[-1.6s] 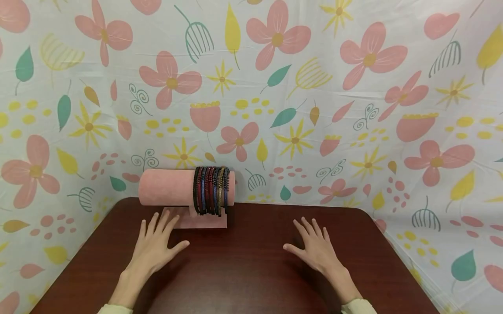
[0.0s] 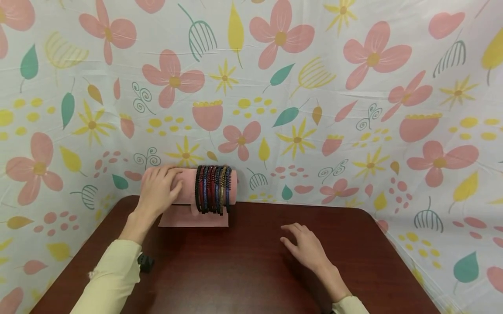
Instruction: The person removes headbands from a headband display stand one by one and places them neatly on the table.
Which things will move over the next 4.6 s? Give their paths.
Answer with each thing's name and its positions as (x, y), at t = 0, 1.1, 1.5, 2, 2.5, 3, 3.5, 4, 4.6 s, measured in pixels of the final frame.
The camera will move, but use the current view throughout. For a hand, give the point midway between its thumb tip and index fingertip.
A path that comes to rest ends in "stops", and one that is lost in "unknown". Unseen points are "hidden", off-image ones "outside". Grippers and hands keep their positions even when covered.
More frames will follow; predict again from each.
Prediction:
left hand: (189, 177) (201, 169) stops
right hand: (289, 234) (279, 231) (276, 226) (270, 218) (262, 210) (254, 202) (247, 196) (240, 190) (233, 184)

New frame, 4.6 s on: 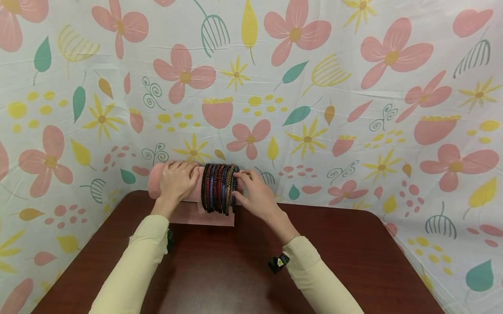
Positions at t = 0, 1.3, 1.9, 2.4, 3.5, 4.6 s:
dark blue beaded headband: (235, 183) (235, 183) (241, 183) (246, 184) (256, 185) (261, 199)
right hand: (241, 183) (240, 183) (244, 184) (248, 185) (256, 192) (255, 203)

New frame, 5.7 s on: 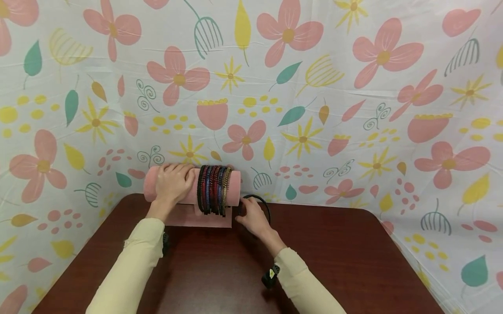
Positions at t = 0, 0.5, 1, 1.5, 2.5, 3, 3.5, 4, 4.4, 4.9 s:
dark blue beaded headband: (254, 208) (254, 214) (254, 218) (252, 221) stops
right hand: (246, 208) (244, 212) (244, 215) (243, 215) (253, 195) (244, 185) (235, 181) (231, 181) stops

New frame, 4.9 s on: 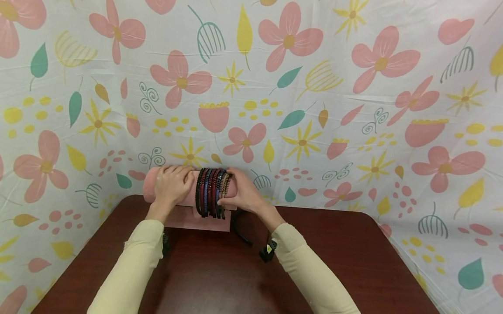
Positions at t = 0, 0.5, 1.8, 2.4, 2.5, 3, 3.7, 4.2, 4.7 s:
gold beaded headband: (224, 188) (232, 190) (257, 198) (266, 208) (267, 208) (275, 214) (282, 220) (283, 221) (285, 223)
right hand: (231, 185) (236, 186) (259, 192) (268, 200) (270, 202) (276, 204) (281, 210) (280, 212) (281, 214)

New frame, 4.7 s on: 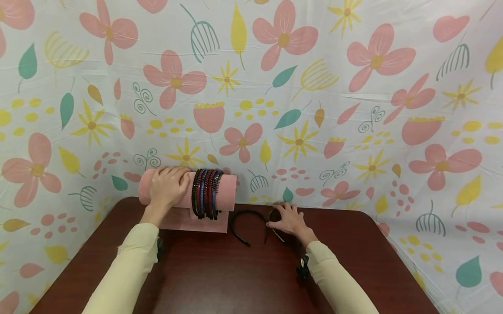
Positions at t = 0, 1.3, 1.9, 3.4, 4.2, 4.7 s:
right hand: (279, 214) (276, 204) (265, 195) (239, 184) (226, 182) (221, 184)

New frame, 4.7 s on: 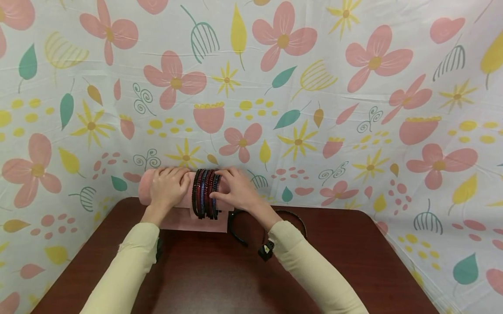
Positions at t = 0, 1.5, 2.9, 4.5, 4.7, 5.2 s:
silver-blue beaded headband: (216, 188) (223, 191) (240, 194) (278, 202) (285, 206) (302, 215)
right hand: (221, 184) (227, 187) (243, 188) (282, 198) (288, 201) (302, 207)

